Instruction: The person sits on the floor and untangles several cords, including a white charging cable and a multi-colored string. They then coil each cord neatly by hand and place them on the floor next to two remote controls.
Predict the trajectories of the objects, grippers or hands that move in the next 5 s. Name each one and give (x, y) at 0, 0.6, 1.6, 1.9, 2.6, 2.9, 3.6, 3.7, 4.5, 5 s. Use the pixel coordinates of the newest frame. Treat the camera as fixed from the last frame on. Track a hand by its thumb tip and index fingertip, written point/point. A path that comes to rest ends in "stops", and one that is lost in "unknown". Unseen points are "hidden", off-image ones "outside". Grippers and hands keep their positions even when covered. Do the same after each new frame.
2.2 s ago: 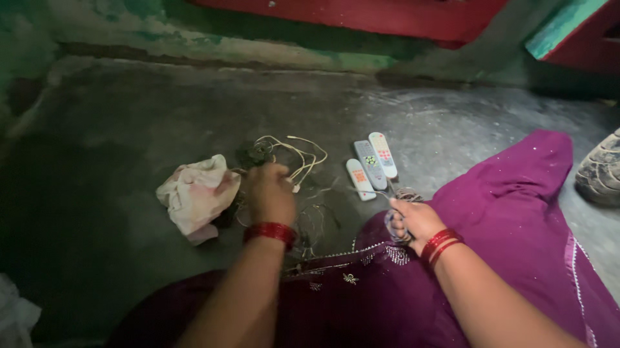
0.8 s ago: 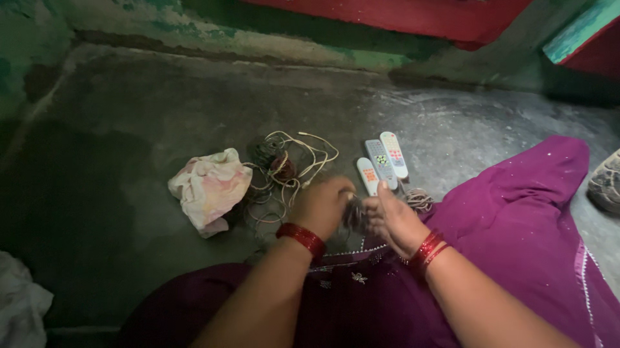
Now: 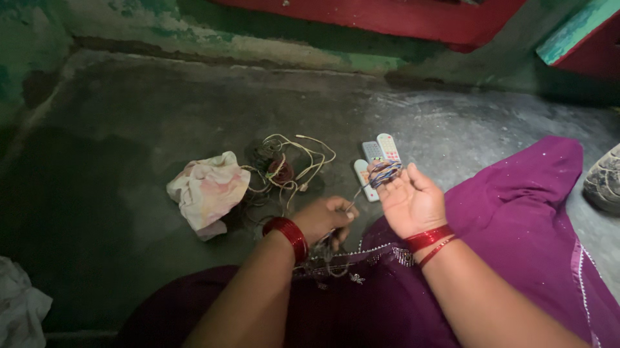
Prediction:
multi-colored twisted cord: (383, 173) (333, 223) (371, 211) (367, 217) (394, 221) (368, 218) (368, 178) (371, 176) (364, 227) (366, 224)
left hand: (352, 215)/(356, 218) (333, 188)/(339, 211) (346, 222)/(334, 196) (348, 212)/(347, 202) (268, 155)/(276, 163) (293, 180)/(265, 144) (349, 223)/(356, 220) (354, 226)/(356, 224) (354, 212)/(345, 210) (339, 214)/(344, 207)
right hand: (409, 163)/(390, 159) (341, 232)/(346, 234) (378, 189)/(374, 192) (367, 190)/(365, 197) (394, 196)/(396, 210) (362, 197)/(369, 211) (386, 164)/(369, 165) (391, 164)/(375, 166) (367, 191)/(356, 210) (367, 194)/(366, 205)

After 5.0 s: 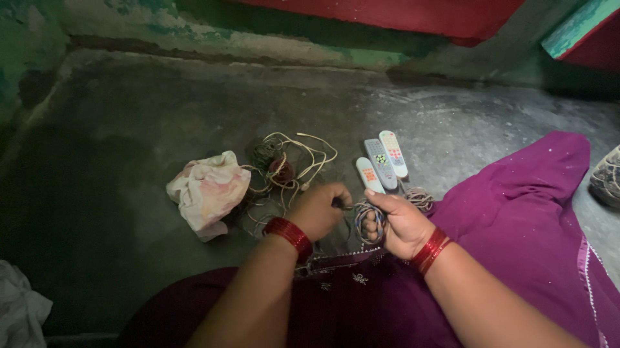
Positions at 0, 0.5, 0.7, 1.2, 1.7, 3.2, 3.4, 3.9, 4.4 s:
multi-colored twisted cord: (369, 222) (370, 199) (375, 191) (392, 154) (362, 219) (349, 217) (351, 205) (356, 181) (353, 198)
left hand: (341, 212)/(347, 205) (342, 200)/(346, 190) (338, 190)/(346, 182) (332, 213)/(335, 213) (330, 182)/(336, 184) (340, 186)/(334, 182) (339, 182)/(338, 183) (340, 202)/(345, 210) (348, 218)/(346, 210)
right hand: (370, 192)/(369, 203) (388, 177)/(378, 187) (395, 170)/(376, 173) (422, 152)/(401, 142) (371, 197)/(366, 218) (381, 172)/(345, 212) (392, 164)/(349, 198) (403, 159)/(355, 167) (365, 179)/(342, 192)

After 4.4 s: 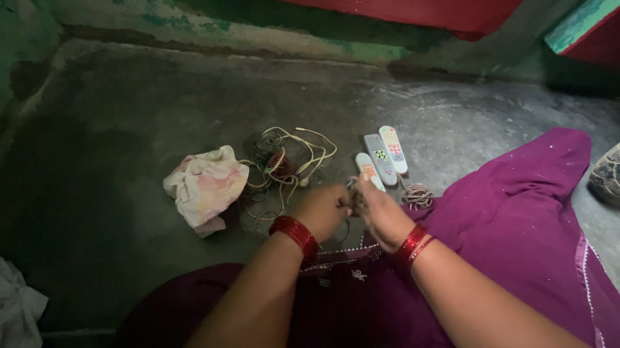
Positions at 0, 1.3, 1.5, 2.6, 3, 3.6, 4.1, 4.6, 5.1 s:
multi-colored twisted cord: (353, 193) (362, 202) (363, 196) (367, 188) (348, 230) (355, 203) (367, 186) (372, 184) (373, 192)
left hand: (347, 213)/(346, 206) (340, 211)/(355, 189) (348, 213)/(356, 192) (359, 221)/(353, 223) (348, 217)/(339, 214) (332, 192)/(342, 192) (341, 194)/(345, 205) (336, 189)/(339, 197) (346, 193)/(340, 191)
right hand: (365, 175)/(342, 188) (375, 171)/(369, 190) (379, 167)/(369, 183) (396, 160)/(365, 161) (367, 187)/(345, 208) (402, 161)/(355, 189) (417, 157)/(364, 166) (417, 161)/(371, 163) (395, 173)/(376, 176)

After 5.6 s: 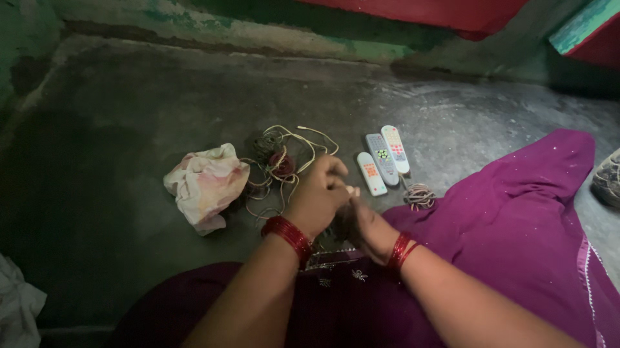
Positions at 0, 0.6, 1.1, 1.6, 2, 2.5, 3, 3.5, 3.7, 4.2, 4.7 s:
multi-colored twisted cord: (343, 224) (334, 229) (362, 186) (360, 202) (355, 236) (354, 217) (379, 179) (366, 185) (365, 185) (364, 223) (367, 237)
left hand: (356, 190)/(347, 171) (327, 181)/(321, 171) (345, 204)/(348, 206) (352, 227)/(348, 220) (362, 213)/(359, 210) (328, 177)/(326, 187) (350, 209)/(354, 217) (356, 214)/(352, 220) (365, 219)/(358, 219) (353, 219)/(348, 219) (355, 221)/(351, 212)
right hand: (358, 188)/(325, 197) (388, 177)/(320, 215) (425, 161)/(363, 163) (373, 186)/(362, 207) (368, 195)/(344, 206) (395, 169)/(345, 200) (433, 158)/(377, 159) (402, 163)/(366, 170) (398, 161)/(367, 177) (381, 183)/(364, 208) (365, 219)/(357, 229)

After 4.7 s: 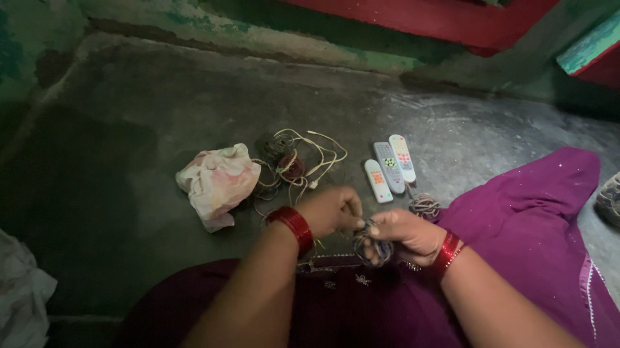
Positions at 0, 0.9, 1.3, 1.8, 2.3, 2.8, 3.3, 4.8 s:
multi-colored twisted cord: (373, 243) (382, 194) (382, 184) (366, 222) (379, 224) (399, 171) (366, 210) (358, 224)
left hand: (362, 226)/(358, 218) (351, 215)/(353, 215) (362, 219)/(365, 213) (359, 217)/(358, 210) (361, 198)/(360, 203) (360, 223)/(360, 228) (361, 195)/(358, 192) (358, 186)/(352, 185)
right hand: (372, 225)/(364, 235) (441, 165)/(378, 174) (430, 165)/(380, 168) (385, 183)/(361, 213) (425, 173)/(378, 213) (455, 161)/(400, 157) (395, 182)/(361, 198) (393, 182)/(354, 218)

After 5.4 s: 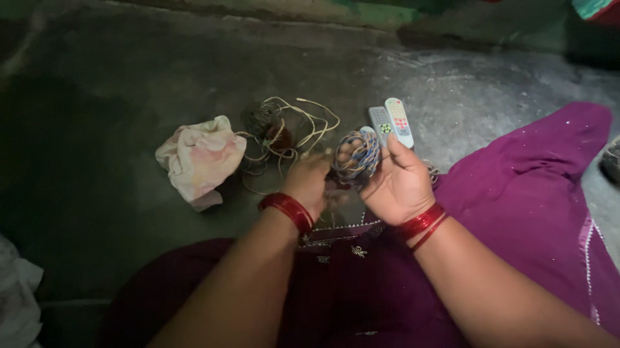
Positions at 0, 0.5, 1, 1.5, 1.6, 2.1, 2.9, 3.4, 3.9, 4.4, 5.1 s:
multi-colored twisted cord: (356, 159) (341, 173) (371, 149) (364, 171) (359, 194) (348, 184) (374, 185) (404, 161) (379, 165) (395, 163) (403, 156)
left hand: (330, 152)/(338, 154) (338, 162)/(343, 169) (334, 176)/(344, 172) (360, 196)/(357, 195) (358, 189)/(353, 183) (343, 171)/(347, 161) (373, 166)/(371, 167) (404, 134)/(389, 136) (364, 163)/(353, 168) (377, 176)/(355, 156) (241, 197)/(239, 185)
right hand: (390, 135)/(361, 133) (358, 150)/(342, 149) (406, 127)/(378, 116) (381, 150)/(354, 166) (370, 156)/(344, 183) (359, 158)/(341, 163) (386, 156)/(370, 169) (436, 141)/(449, 148) (398, 166)/(406, 162) (395, 172)/(400, 158) (323, 189)/(321, 178)

